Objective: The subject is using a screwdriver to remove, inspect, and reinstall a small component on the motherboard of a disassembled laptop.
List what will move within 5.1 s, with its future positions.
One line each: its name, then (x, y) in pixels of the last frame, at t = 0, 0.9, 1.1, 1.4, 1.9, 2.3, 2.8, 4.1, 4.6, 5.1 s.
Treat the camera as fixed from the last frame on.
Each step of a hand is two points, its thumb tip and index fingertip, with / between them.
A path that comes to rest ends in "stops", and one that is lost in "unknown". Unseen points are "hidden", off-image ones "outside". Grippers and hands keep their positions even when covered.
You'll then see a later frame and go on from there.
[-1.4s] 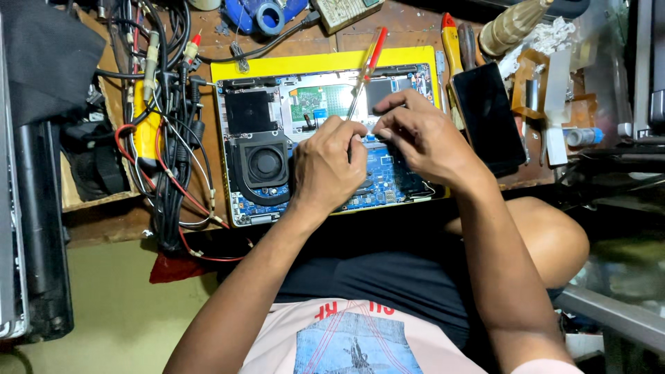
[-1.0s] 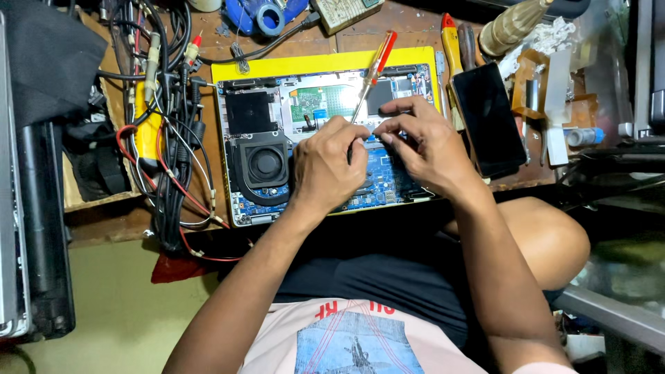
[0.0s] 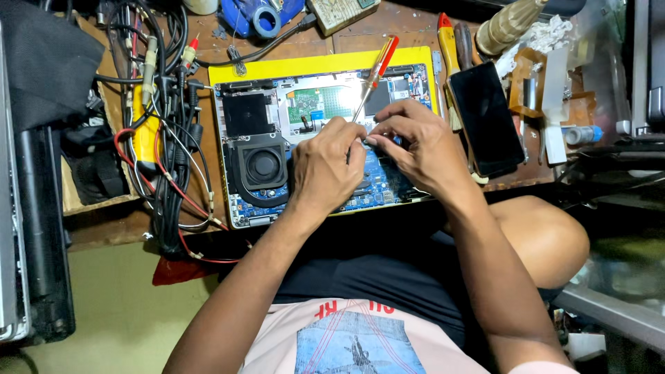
red-handled screwdriver: (372, 84) (383, 83) (416, 96) (509, 92) (563, 91) (521, 92) (581, 93) (534, 101) (532, 110) (560, 127)
left hand: (350, 137)/(364, 139) (359, 136)/(378, 119) (379, 145)/(394, 122) (410, 169)/(408, 120) (394, 191)/(387, 152) (422, 211)/(414, 201) (415, 172)/(426, 156) (429, 143)/(434, 142) (421, 136)/(426, 137) (410, 124)/(414, 120)
right hand: (373, 136)/(375, 135) (460, 122)/(451, 120) (453, 131)/(441, 123) (488, 101)/(466, 109) (562, 96)/(532, 106) (514, 104)/(496, 120) (553, 110)/(532, 101) (495, 105)/(491, 107) (492, 108)/(486, 110) (523, 114)/(515, 115)

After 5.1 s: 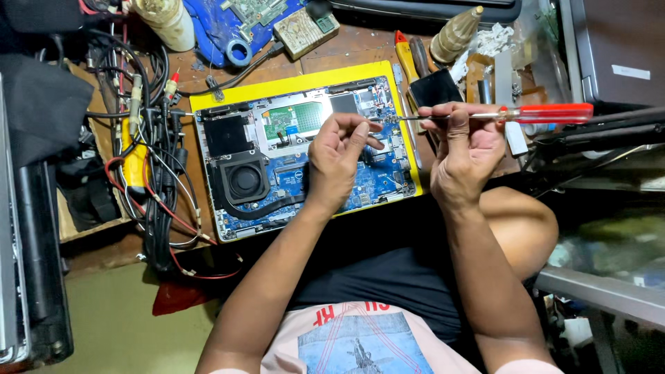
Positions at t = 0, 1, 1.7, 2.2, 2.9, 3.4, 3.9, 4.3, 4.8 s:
red-handled screwdriver: (494, 114) (497, 125) (514, 154) (488, 135) (485, 154) (471, 163) (465, 166) (459, 167) (457, 165)
left hand: (364, 125)/(368, 122) (363, 120)/(364, 117) (381, 131)/(382, 129) (373, 156)/(377, 137) (376, 163)/(377, 144) (374, 161)/(378, 145) (440, 199)/(435, 156) (411, 185)/(434, 182) (421, 176)/(432, 186)
right hand: (460, 106)/(456, 108) (468, 114)/(464, 119) (483, 136)/(481, 143) (448, 129)/(440, 151) (449, 152)/(445, 166) (437, 163)/(442, 170) (419, 165)/(441, 171) (453, 178)/(485, 119) (449, 167)/(473, 133)

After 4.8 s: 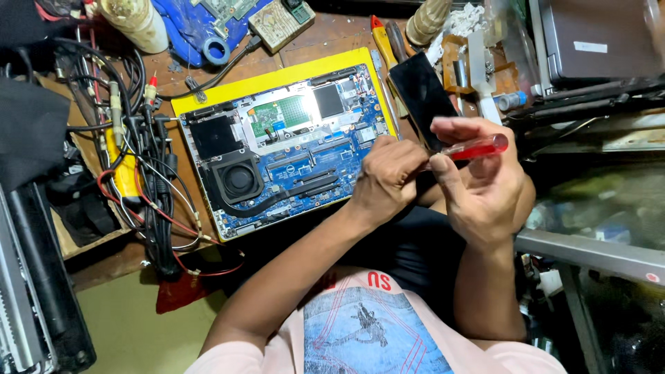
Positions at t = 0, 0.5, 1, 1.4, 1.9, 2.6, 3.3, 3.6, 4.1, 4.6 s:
red-handled screwdriver: (445, 154) (445, 146) (475, 130) (380, 100) (449, 83) (439, 111) (440, 113) (440, 114) (437, 122) (436, 133)
left hand: (411, 163)/(422, 171) (415, 170)/(419, 172) (375, 152)/(367, 123) (377, 156)/(360, 132) (373, 157)/(358, 134) (365, 127)/(360, 108) (361, 129)/(363, 119) (367, 131)/(366, 120) (360, 128)/(361, 129) (352, 126)/(358, 130)
right hand: (438, 157)/(458, 123) (435, 140)/(454, 130) (457, 126)/(428, 150) (377, 109)/(383, 125) (449, 94)/(427, 114) (422, 107)/(413, 103) (422, 110)/(412, 108) (421, 111)/(411, 108) (415, 118)/(407, 117) (407, 127)/(399, 125)

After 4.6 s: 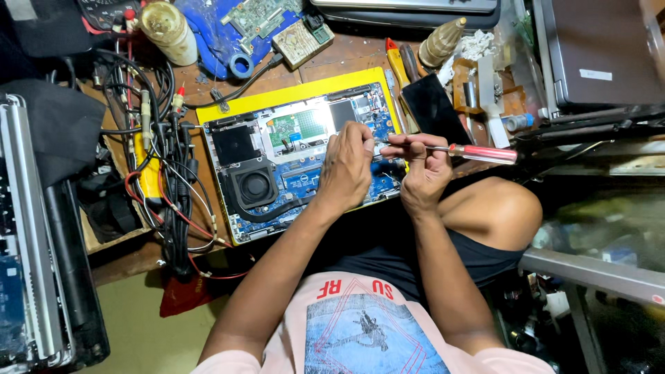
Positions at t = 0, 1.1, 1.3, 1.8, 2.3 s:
red-handled screwdriver: (447, 149) (468, 155) (469, 153) (461, 84) (471, 78)
left hand: (366, 138)/(372, 142) (354, 134)/(362, 143) (359, 135)/(366, 142) (376, 151)/(382, 133) (377, 152)/(381, 134)
right hand: (419, 141)/(411, 139) (439, 145)/(429, 143) (440, 143)/(429, 142) (430, 85)/(421, 92) (439, 77)/(429, 84)

